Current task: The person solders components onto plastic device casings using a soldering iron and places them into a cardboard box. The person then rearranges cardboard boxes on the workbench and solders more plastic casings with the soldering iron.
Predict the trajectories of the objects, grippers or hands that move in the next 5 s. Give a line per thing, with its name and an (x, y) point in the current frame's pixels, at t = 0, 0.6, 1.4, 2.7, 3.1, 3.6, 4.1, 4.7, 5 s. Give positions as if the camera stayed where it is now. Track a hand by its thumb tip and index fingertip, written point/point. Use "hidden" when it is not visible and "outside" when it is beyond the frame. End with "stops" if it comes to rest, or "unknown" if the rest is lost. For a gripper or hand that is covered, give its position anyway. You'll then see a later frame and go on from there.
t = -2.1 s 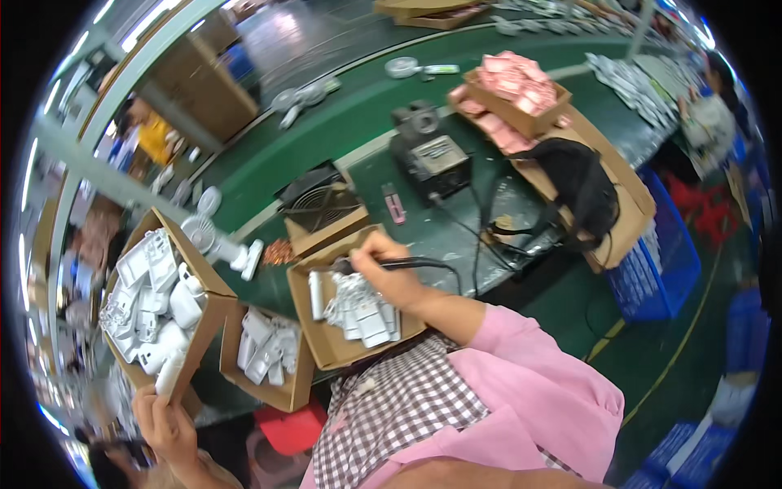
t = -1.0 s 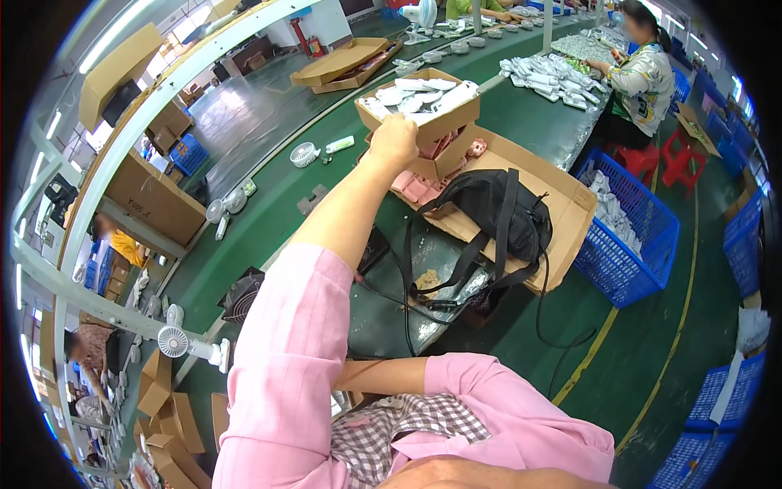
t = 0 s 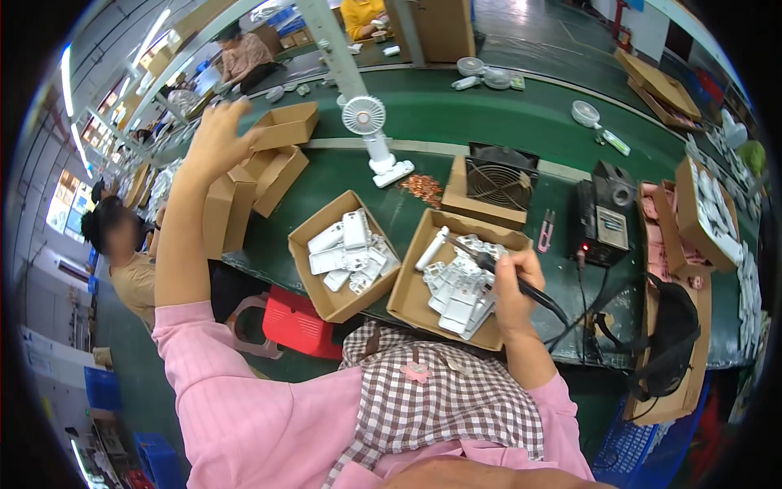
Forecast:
soldering iron: (489, 263) (511, 274) (517, 271) stops
empty cardboard box: (283, 126) (286, 124) (277, 157) stops
empty cardboard box: (227, 214) (227, 214) (227, 214) (210, 246) (198, 133) (237, 148) (246, 159) (254, 144) (257, 146)
left hand: (261, 133)/(253, 108) (293, 136)/(293, 119) (252, 181)/(229, 167) (228, 230)/(225, 225) (220, 148)/(221, 147) (242, 182)/(247, 175) (280, 185)/(277, 172) (291, 159)/(281, 143) (330, 223)/(325, 215)
right hand: (502, 257)/(505, 269) (524, 266)/(527, 280) (532, 261)/(534, 278) (533, 259)/(533, 276) (536, 264)/(537, 279) stops

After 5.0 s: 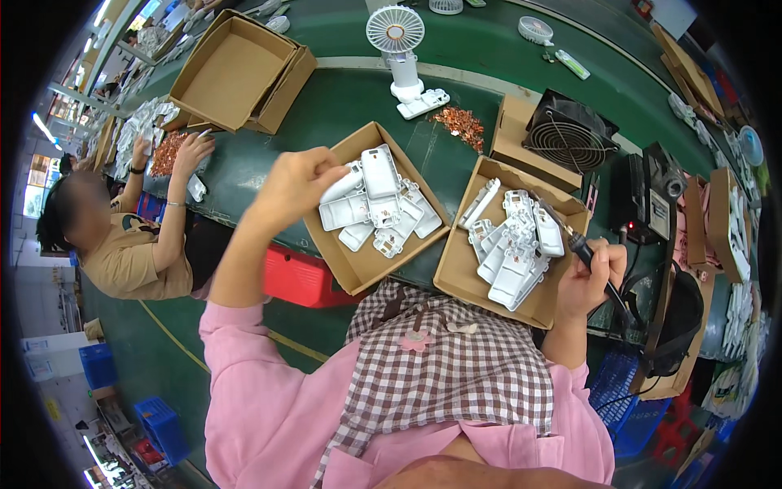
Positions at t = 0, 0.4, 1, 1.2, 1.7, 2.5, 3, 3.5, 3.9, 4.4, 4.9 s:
cardboard box with a few white casings: (373, 208) (373, 208) (373, 208) (373, 208) (373, 208) (351, 205) stops
stack of white plastic casings: (379, 171) (383, 167) (346, 153) (375, 183) (337, 153) (349, 181) (345, 214) (354, 219) (359, 222) (368, 230) (356, 170)
left hand: (344, 166)/(335, 155) (390, 181)/(375, 135) (347, 166)/(355, 154) (356, 193)/(365, 187) (328, 169)/(323, 152) (343, 191)/(335, 168) (325, 222)/(325, 201) (343, 237)/(339, 205) (355, 244)/(342, 211) (362, 246)/(354, 208) (360, 192)/(347, 150)

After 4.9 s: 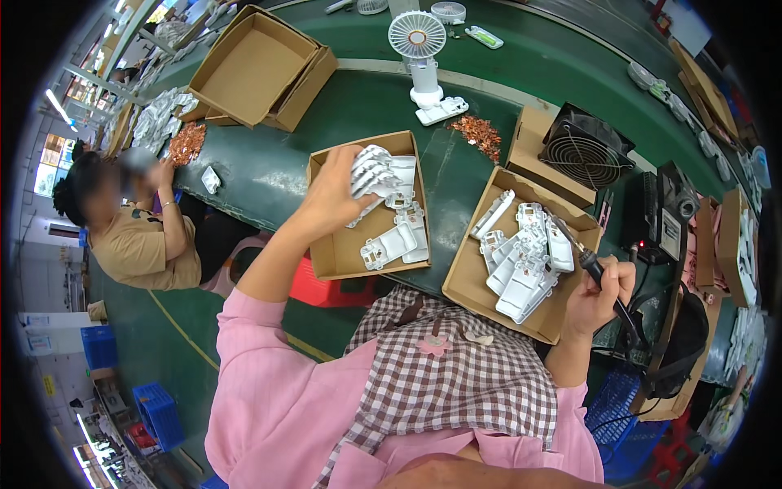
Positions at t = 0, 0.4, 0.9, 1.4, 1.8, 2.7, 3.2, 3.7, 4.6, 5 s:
soldering iron: (593, 265) (593, 267) (592, 258) (594, 261) (589, 262) (603, 269) (580, 256) stops
cardboard box with a few white casings: (368, 205) (368, 205) (368, 205) (369, 194) (375, 162) (387, 163) stops
stack of white plastic casings: (373, 174) (396, 189) (333, 211) (338, 186) (352, 172) (520, 191) (524, 192) stops
left hand: (375, 196)/(365, 153) (389, 213)/(389, 162) (333, 232)/(331, 179) (348, 200)/(332, 174) (362, 179)/(346, 162) (529, 213)/(518, 170) (536, 212)/(520, 169) stops
right hand: (613, 266)/(608, 280) (613, 268)/(609, 281) (611, 258)/(608, 274) (615, 263)/(608, 275) (611, 265)/(606, 275) (597, 279)/(611, 279) (578, 260)/(591, 265) stops

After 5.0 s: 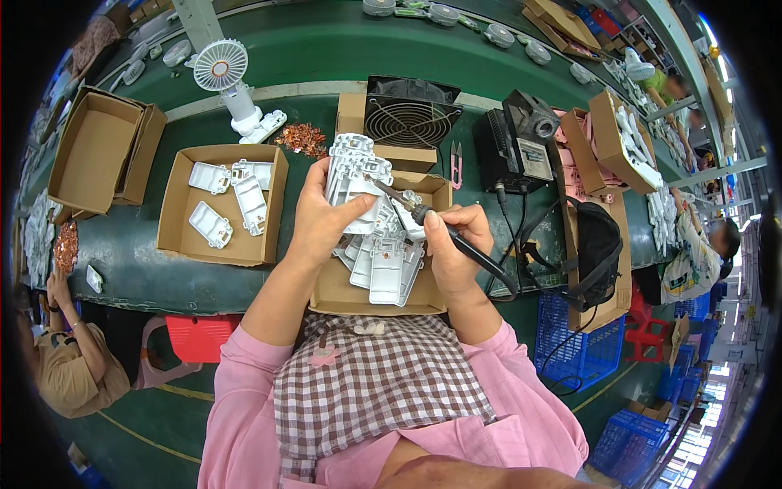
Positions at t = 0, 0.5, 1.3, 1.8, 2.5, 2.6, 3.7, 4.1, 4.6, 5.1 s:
soldering iron: (425, 216) (428, 219) (432, 223) (421, 222) (422, 220) (421, 220) (446, 225) (446, 222) (447, 220) hidden

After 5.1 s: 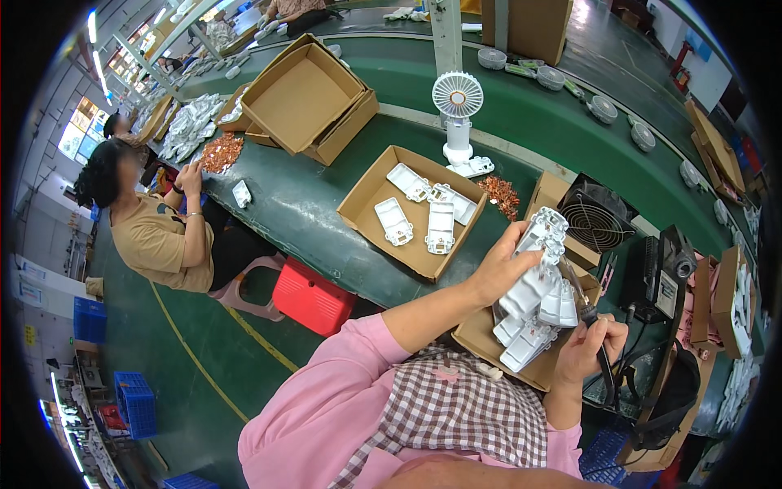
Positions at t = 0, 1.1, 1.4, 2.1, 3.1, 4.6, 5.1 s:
left hand: (541, 254)/(538, 229) (533, 257)/(531, 236) (533, 258)/(530, 238) (533, 258)/(530, 238) (534, 262)/(531, 241) (531, 257)/(533, 255) (534, 262)/(534, 258)

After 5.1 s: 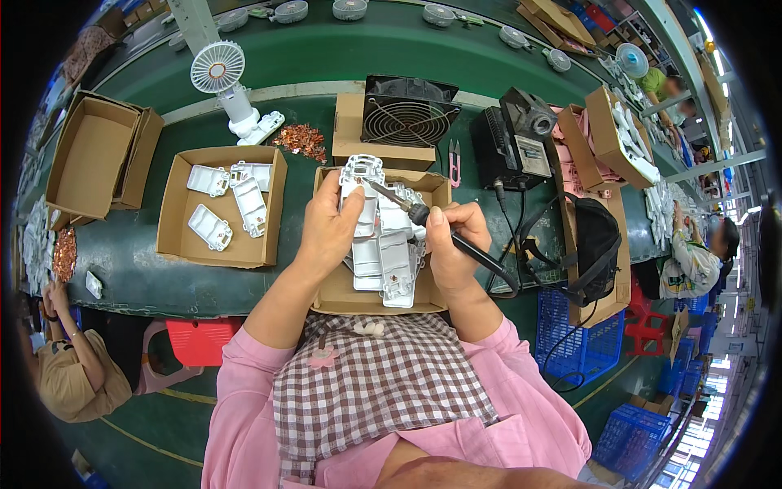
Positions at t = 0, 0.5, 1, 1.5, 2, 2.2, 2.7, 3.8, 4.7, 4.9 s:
soldering iron: (423, 216) (419, 216) (430, 217) (437, 224) (420, 219) (418, 219) (424, 215) (441, 218) stops
stack of white plastic casings: (360, 188) (363, 188) (363, 188) (354, 186) (355, 188) (355, 188) (356, 188) (364, 214) (370, 217) (370, 217)
white plastic casing: (209, 227) (209, 227) (209, 227) (209, 227) (209, 227) (209, 227) (209, 227) (209, 227) (206, 188) (209, 193)
left hand: (358, 191)/(360, 186) (361, 195)/(362, 188) (361, 194)/(363, 189) (366, 196)/(364, 185) (358, 190)/(364, 188) (358, 190)/(364, 188) (359, 191)/(366, 193) (363, 222)/(356, 200) (192, 180)/(199, 173) (202, 189)/(210, 161)
right hand: (430, 214)/(440, 221) (425, 214)/(437, 221) (440, 216)/(448, 223) (447, 223)/(457, 227) (427, 215)/(437, 223) (427, 214)/(437, 222) (431, 215)/(441, 220) (452, 214)/(459, 223) stops

